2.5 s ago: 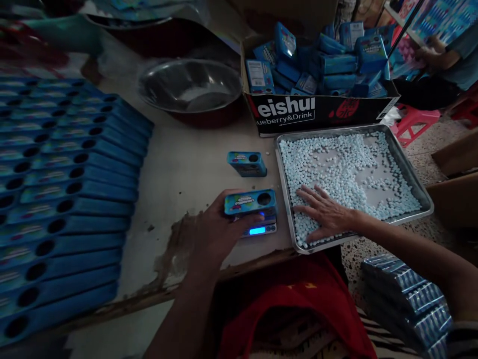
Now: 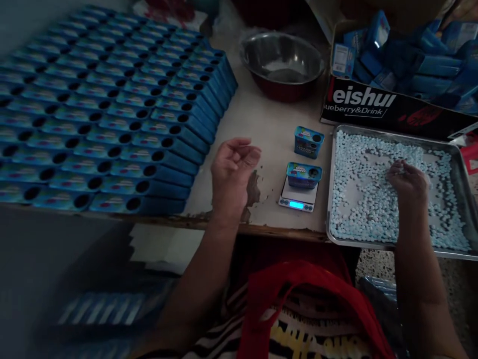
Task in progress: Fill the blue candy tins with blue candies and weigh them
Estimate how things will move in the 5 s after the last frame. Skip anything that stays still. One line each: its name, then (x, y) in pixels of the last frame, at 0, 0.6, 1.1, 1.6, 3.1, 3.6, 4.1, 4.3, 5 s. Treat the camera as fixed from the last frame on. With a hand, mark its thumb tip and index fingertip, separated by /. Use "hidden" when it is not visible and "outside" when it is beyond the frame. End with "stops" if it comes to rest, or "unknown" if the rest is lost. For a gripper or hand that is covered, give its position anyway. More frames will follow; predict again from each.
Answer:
blue candy tin: (303, 176) (303, 176) (303, 176) (256, 76) hidden hidden hidden hidden hidden
blue candy tin: (308, 142) (308, 142) (308, 142) (308, 142) (310, 152) (329, 153) (356, 163) (363, 177) (355, 167)
left hand: (264, 152)/(249, 143) (274, 162)/(261, 154) (289, 182)/(278, 151) (249, 78)/(250, 34) (312, 160)/(312, 146) (335, 164)/(327, 147) (359, 174)/(354, 157) (366, 185)/(364, 170) (356, 177)/(353, 161)

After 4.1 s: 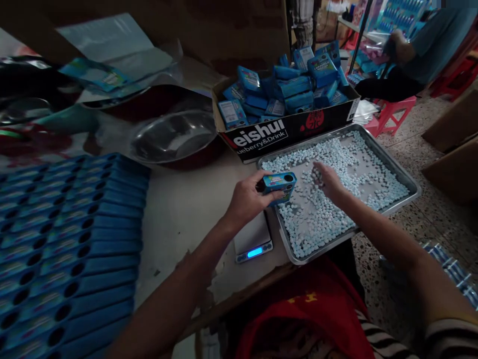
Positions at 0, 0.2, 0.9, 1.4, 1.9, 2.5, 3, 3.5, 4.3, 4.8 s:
blue candy tin: (279, 184) (296, 190) (280, 188) (237, 225) (238, 222) (238, 222) (238, 222) (238, 222) (193, 207) (82, 133)
left hand: (284, 194)/(275, 181) (299, 196)/(293, 183) (284, 197)/(276, 184) (242, 232)/(235, 218) (177, 257)/(169, 242) (192, 259)/(180, 235) (219, 248)/(204, 225) (216, 238)/(204, 219) (188, 202)/(163, 177) (83, 126)/(77, 121)
right hand: (309, 163)/(313, 172) (324, 139)/(321, 154) (334, 145)/(333, 159) (310, 162)/(311, 161) (306, 201)/(315, 196) (279, 202)/(290, 194) (268, 202)/(274, 195) (212, 224)/(230, 221) (287, 172)/(292, 170) (307, 172)/(308, 171)

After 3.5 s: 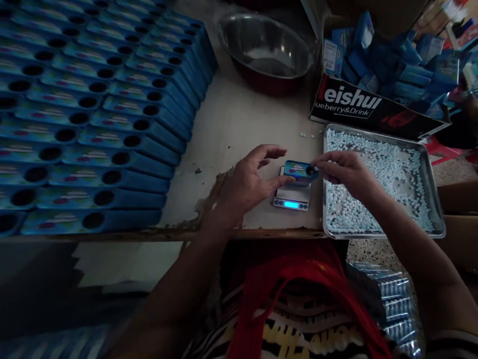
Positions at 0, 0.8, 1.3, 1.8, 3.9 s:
blue candy tin: (300, 174) (279, 136) outside hidden hidden
left hand: (295, 177)/(286, 153) (281, 130)/(281, 94) outside outside (381, 75)/(395, 71)
right hand: (313, 164)/(314, 170) (364, 157)/(359, 156) (360, 165)/(358, 164) (364, 155)/(359, 157) (464, 85)/(441, 70)

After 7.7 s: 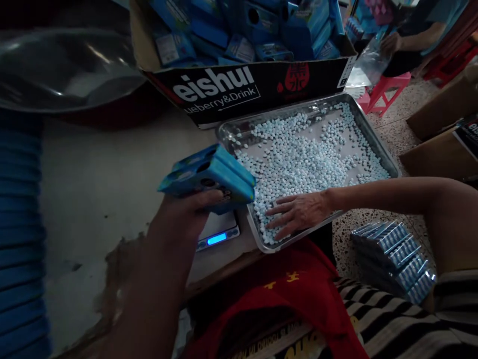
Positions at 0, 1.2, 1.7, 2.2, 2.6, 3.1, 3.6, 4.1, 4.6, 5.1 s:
pair of blue candy tins: hidden (295, 133) (302, 124) (279, 140) (281, 144) (280, 143) (261, 150) (264, 158) (267, 159) (262, 165)
handful of light blue candies: hidden hidden (320, 149) (314, 130) (308, 123) (298, 132) (293, 131) (288, 130) (283, 129) (267, 148)
right hand: (295, 231)/(282, 239) (317, 137)/(310, 136) (329, 130)/(323, 133) (323, 102)/(319, 112) (320, 82)/(310, 105) (325, 77)/(293, 113) (292, 184)/(288, 150) (288, 131)/(292, 133) (284, 84)/(279, 114) (294, 94)/(265, 136)

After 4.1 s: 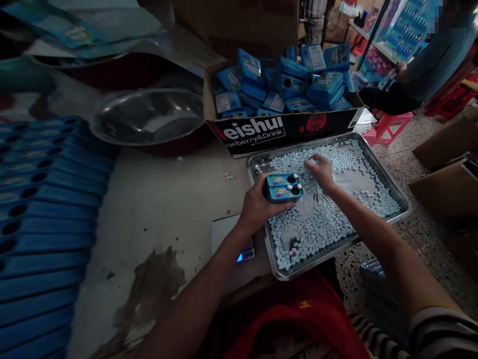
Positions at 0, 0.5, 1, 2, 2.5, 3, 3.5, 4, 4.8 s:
pair of blue candy tins: (284, 187) (285, 189) (282, 194) (291, 200) (290, 200) (285, 187) (304, 201) (291, 202) (294, 193)
handful of light blue candies: (308, 168) (304, 167) (295, 186) (321, 177) (311, 178) (334, 167) (331, 169) (326, 166) hidden
left hand: (295, 204)/(277, 182) (290, 201)/(278, 181) (295, 203)/(275, 186) (300, 217)/(284, 196) (296, 211)/(281, 191) (298, 201)/(278, 181) (313, 219)/(295, 192) (304, 223)/(284, 191) (306, 209)/(285, 191)
right hand: (304, 164)/(307, 165) (309, 137)/(301, 155) (319, 151)/(292, 175) (316, 160)/(314, 169) (318, 142)/(308, 168) (341, 151)/(339, 156) (329, 158)/(333, 158) (326, 151)/(328, 160) (317, 148)/(300, 162)

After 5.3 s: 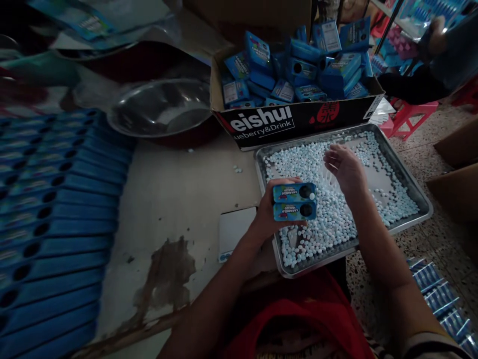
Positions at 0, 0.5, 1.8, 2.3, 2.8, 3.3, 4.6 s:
pair of blue candy tins: (294, 201) (272, 211) (299, 192) (301, 185) (296, 191) (295, 193) (211, 247)
handful of light blue candies: hidden hidden (336, 174) (333, 168) (347, 166) (346, 168) hidden
left hand: (310, 225)/(290, 187) (287, 239)/(265, 196) (309, 208)/(289, 187) (314, 204)/(290, 182) (309, 209)/(285, 185) (313, 217)/(286, 186) (217, 276)/(220, 228)
right hand: (336, 141)/(334, 147) (304, 191)/(305, 182) (332, 153)/(335, 165) (341, 139)/(340, 157) (347, 147)/(346, 157) (348, 154)/(349, 157) (273, 169)/(280, 180)

